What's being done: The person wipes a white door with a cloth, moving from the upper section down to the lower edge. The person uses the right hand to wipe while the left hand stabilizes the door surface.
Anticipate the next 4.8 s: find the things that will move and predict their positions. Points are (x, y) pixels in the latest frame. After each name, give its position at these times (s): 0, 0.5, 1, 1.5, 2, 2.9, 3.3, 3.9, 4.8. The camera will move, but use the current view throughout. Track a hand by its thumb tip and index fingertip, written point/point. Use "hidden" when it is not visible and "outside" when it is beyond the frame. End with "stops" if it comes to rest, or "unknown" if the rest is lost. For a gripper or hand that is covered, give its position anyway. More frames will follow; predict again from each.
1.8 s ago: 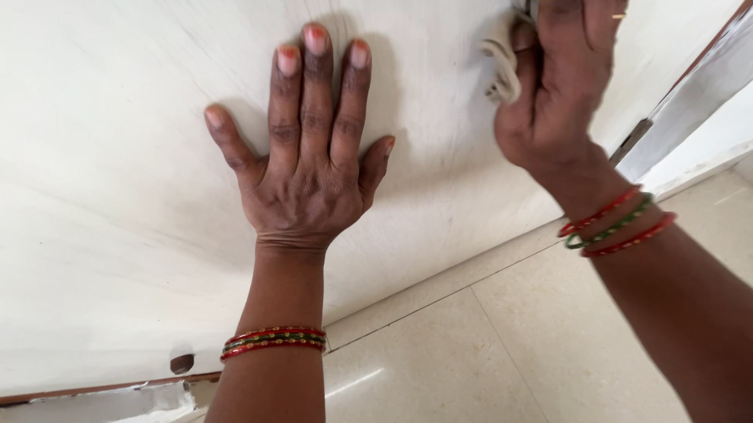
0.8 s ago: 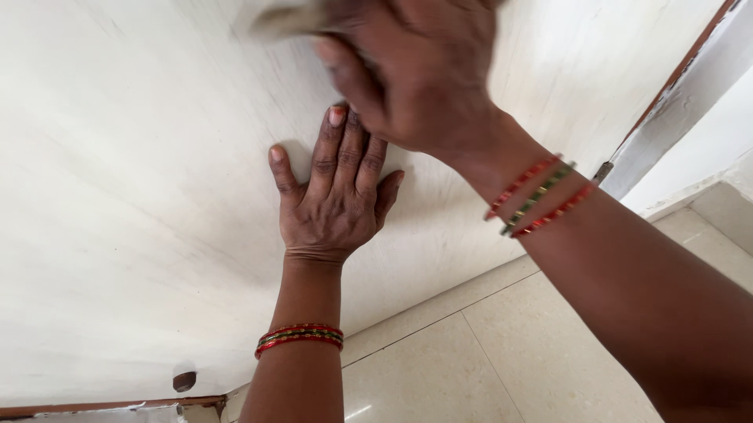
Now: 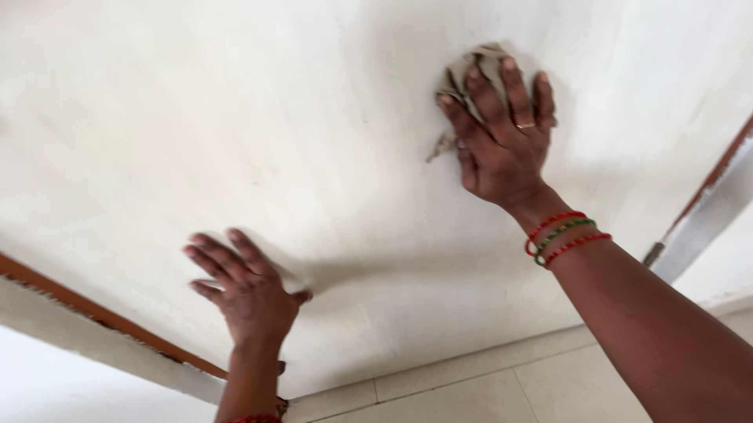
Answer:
beige cleaning cloth: (476, 80) (411, 302) (420, 248) (432, 248) (415, 205) (481, 161) (447, 336) (447, 350) (404, 359)
left hand: (316, 286)/(224, 224) (325, 312)/(258, 238) (290, 304)/(257, 236) (307, 307)/(259, 250) (301, 298)/(238, 249) (369, 329)/(314, 280) (364, 347)/(352, 295) (369, 367)/(364, 318) (354, 419)/(335, 377)
right hand: (465, 128)/(442, 94) (411, 323)/(376, 323) (416, 276)/(389, 253) (438, 262)/(417, 244) (441, 212)/(408, 200) (481, 199)/(453, 172) (447, 353)/(417, 351) (461, 365)/(441, 357) (419, 358)/(387, 369)

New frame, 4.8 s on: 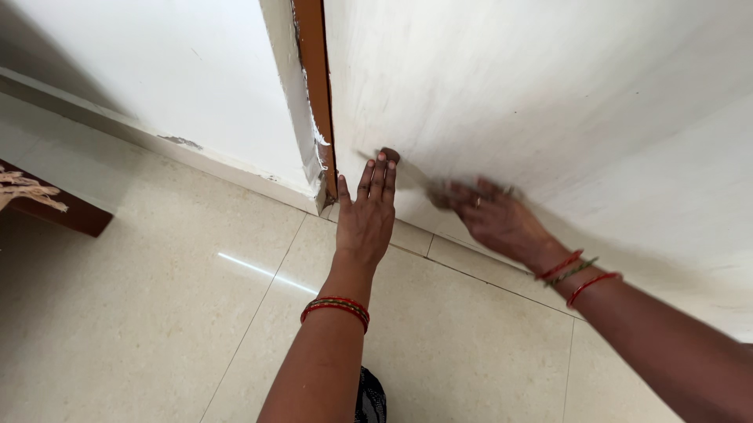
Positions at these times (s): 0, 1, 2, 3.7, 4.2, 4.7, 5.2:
beige cleaning cloth: (465, 194) (428, 91) (360, 93) (424, 192) (432, 166) (481, 97) (483, 202)
left hand: (380, 209)/(389, 162) (443, 161)/(418, 117) (343, 121)/(332, 89) (431, 187)/(408, 185) (431, 154)/(425, 162) (408, 131)/(405, 101) (436, 157)/(456, 110)
right hand: (481, 204)/(441, 191) (441, 155)/(424, 105) (523, 44)/(491, 15) (506, 64)/(470, 28) (476, 109)/(464, 65) (475, 129)/(462, 110) (493, 217)/(472, 201)

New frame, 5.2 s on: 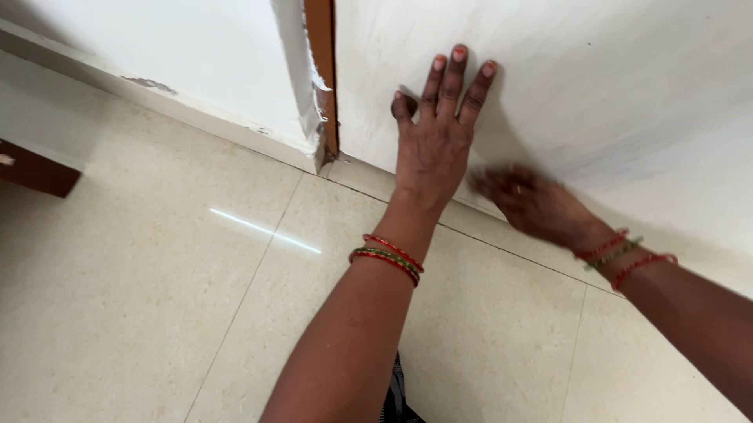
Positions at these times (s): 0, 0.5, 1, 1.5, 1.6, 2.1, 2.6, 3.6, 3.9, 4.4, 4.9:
beige cleaning cloth: (500, 184) (542, 233) (566, 132) (608, 129) outside (572, 118) (636, 31) outside outside outside hidden
left hand: (449, 130)/(483, 67) (439, 133)/(463, 73) (431, 126)/(452, 60) (424, 131)/(438, 65) (423, 136)/(436, 69) (421, 136)/(438, 65) (419, 118)/(443, 40) outside outside outside outside
right hand: (512, 203)/(486, 183) (561, 245)/(547, 235) (568, 154)/(547, 122) (631, 152)/(608, 114) (714, 103)/(720, 40) (589, 132)/(557, 99) (654, 75)/(666, 15) outside outside outside unknown

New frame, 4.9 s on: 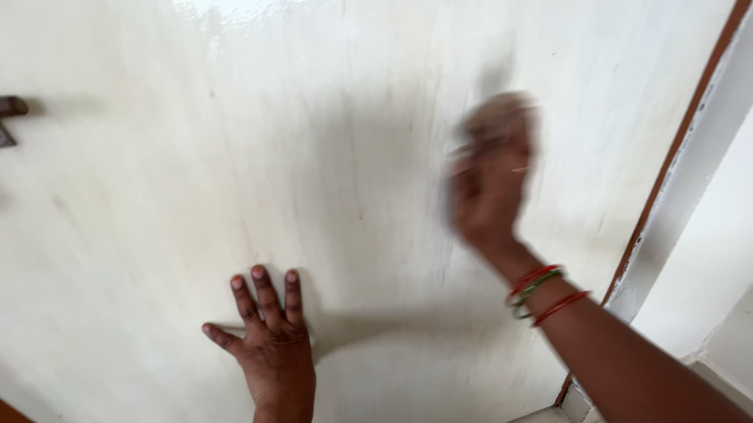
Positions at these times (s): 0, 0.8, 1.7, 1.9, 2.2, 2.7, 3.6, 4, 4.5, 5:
beige cleaning cloth: (494, 123) (665, 58) (637, 27) (462, 24) (351, 164) (475, 36) (364, 31) (163, 231) (180, 129) (144, 77)
left hand: (285, 338)/(286, 271) (287, 304)/(286, 261) (356, 243)/(259, 111) (359, 245)/(268, 117) (355, 250)/(267, 125) (350, 248)/(248, 124) (41, 235)/outside outside outside outside
right hand: (472, 162)/(494, 124) (610, 73)/(652, 40) (585, 36)/outside (418, 79)/(438, 21) (349, 201)/(319, 167) (426, 78)/(456, 16) (318, 88)/(337, 21) (183, 282)/(140, 244) (198, 195)/(149, 153) (173, 150)/(124, 105)

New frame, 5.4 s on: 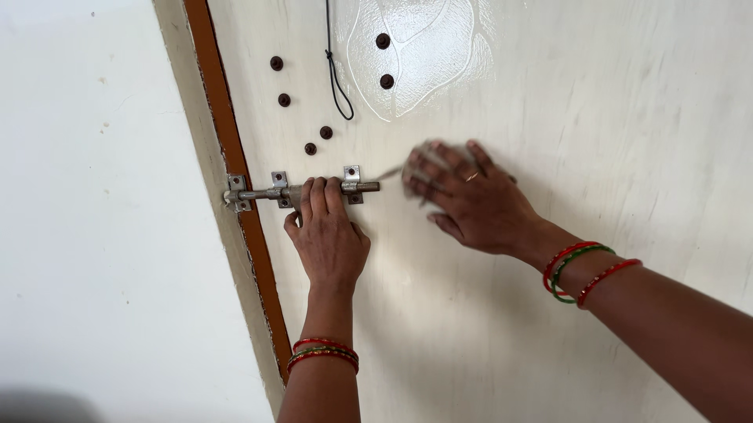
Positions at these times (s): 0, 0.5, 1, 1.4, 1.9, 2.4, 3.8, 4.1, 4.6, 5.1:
beige cleaning cloth: (433, 170) (433, 126) (359, 204) (352, 203) (426, 346) (506, 330) (571, 165) (612, 147) (426, 206) (430, 63)
left hand: (340, 225)/(333, 183) (337, 227)/(333, 187) (346, 226)/(336, 193) (352, 223)/(334, 190) (401, 365)/(400, 332) outside/(417, 374) (421, 214)/(398, 171) (403, 184)/(382, 147) (387, 185)/(378, 141) (387, 186)/(386, 136)
right hand: (434, 214)/(413, 175) (442, 159)/(408, 134) (365, 211)/(355, 191) (361, 203)/(355, 189) (446, 356)/(428, 326) (512, 340)/(495, 312) (557, 192)/(549, 152) (588, 180)/(589, 143) (440, 218)/(414, 200) (425, 105)/(410, 63)

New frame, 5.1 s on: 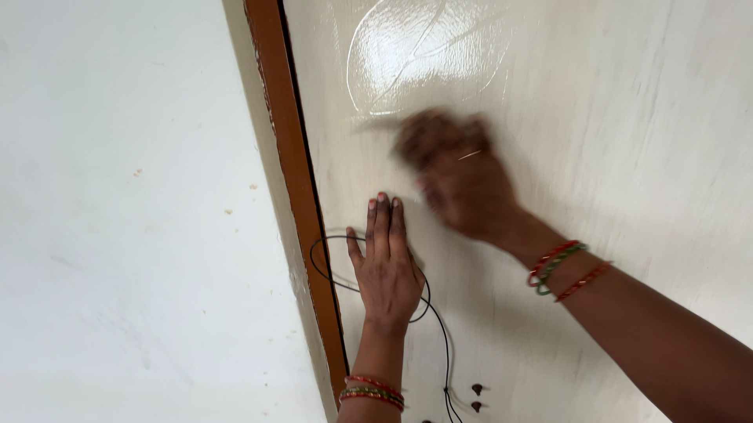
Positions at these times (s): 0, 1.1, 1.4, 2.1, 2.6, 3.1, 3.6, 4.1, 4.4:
beige cleaning cloth: (429, 141) outside outside (477, 81) outside (267, 15) outside outside (560, 90)
left hand: (396, 247)/(393, 202) (403, 231)/(398, 186) (395, 221)/(390, 184) (380, 219)/(379, 183) (377, 213)/(378, 188) (366, 221)/(357, 186) (387, 218)/(383, 182) (433, 204)/(400, 174) (464, 217)/(414, 188)
right hand: (427, 178)/(410, 141) outside outside (472, 109)/(459, 96) outside (249, 70)/outside (454, 46)/outside outside (530, 129)/(537, 73)

